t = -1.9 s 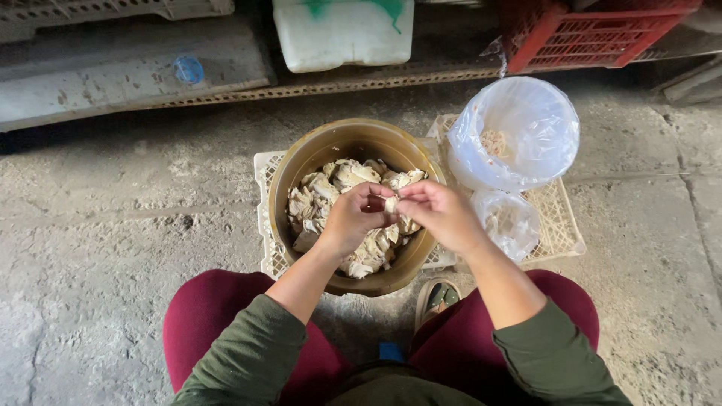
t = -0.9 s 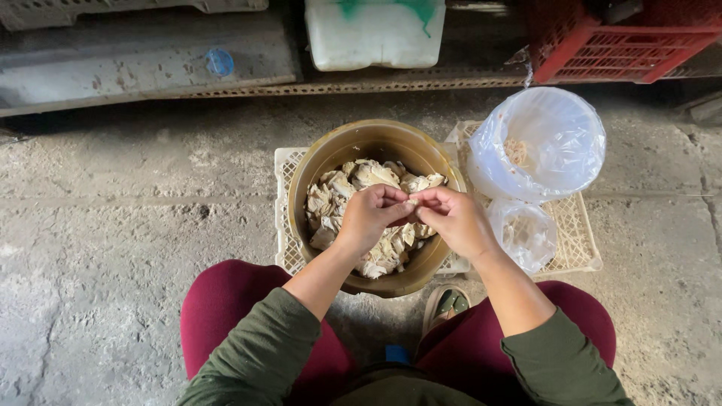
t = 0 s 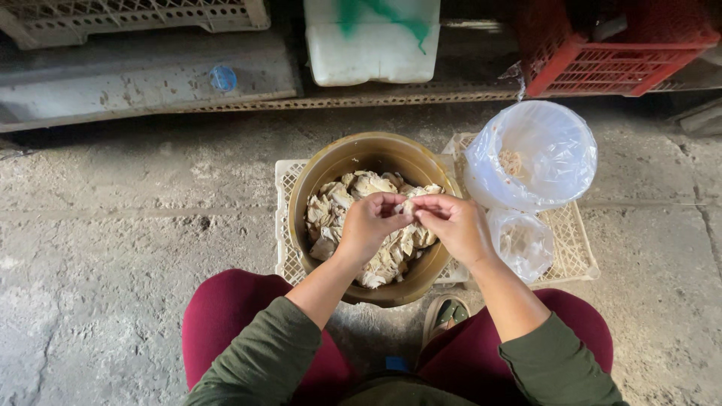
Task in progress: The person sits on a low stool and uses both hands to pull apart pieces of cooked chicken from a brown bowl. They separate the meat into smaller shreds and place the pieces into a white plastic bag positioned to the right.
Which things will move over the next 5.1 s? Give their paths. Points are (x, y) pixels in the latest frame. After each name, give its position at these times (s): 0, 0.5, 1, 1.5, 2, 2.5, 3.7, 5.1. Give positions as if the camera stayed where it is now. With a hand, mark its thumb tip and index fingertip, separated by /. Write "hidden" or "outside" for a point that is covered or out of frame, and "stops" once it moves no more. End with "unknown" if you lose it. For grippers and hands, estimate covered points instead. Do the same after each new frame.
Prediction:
left hand: (406, 217)/(405, 204) (399, 213)/(400, 206) (408, 212)/(412, 204) (401, 213)/(405, 203) (408, 218)/(409, 204) (412, 226)/(408, 220) stops
right hand: (419, 213)/(415, 200) (428, 217)/(428, 208) (417, 219)/(416, 208) (423, 218)/(422, 211) (421, 217)/(417, 209) (419, 227)/(416, 217) (435, 205)/(432, 200) (419, 223)/(414, 212)

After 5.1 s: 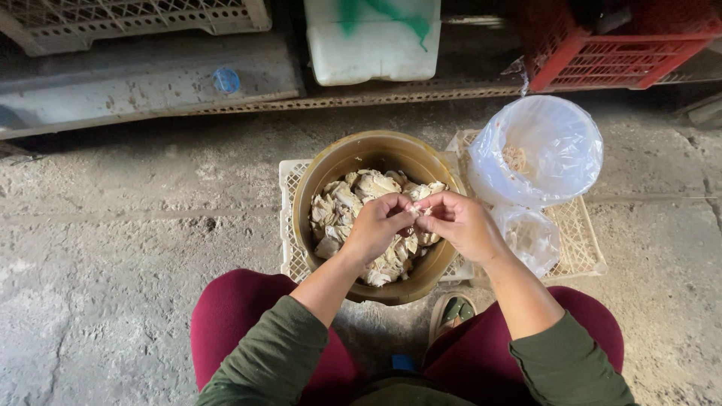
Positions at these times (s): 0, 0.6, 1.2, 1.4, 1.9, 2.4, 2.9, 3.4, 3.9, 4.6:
small piece of cooked chicken: (415, 211) (420, 213) (413, 216) (417, 215) (420, 215) (419, 216) (416, 214) (425, 216) (430, 226) (386, 223)
left hand: (414, 214)/(413, 216) (416, 216)/(417, 217) (405, 222)/(423, 202) (410, 220)/(421, 209) (409, 218)/(414, 210) (415, 221)/(413, 212) (411, 218)/(407, 206) (415, 226)/(409, 215) (421, 222)/(419, 218) (393, 210)/(393, 212)
right hand: (422, 219)/(417, 208) (434, 211)/(430, 203) (413, 225)/(415, 208) (419, 220)/(419, 207) (420, 224)/(424, 207) (424, 220)/(427, 209) (421, 220)/(419, 211) (436, 211)/(438, 206) (426, 235)/(429, 225) (572, 147)/(575, 131)

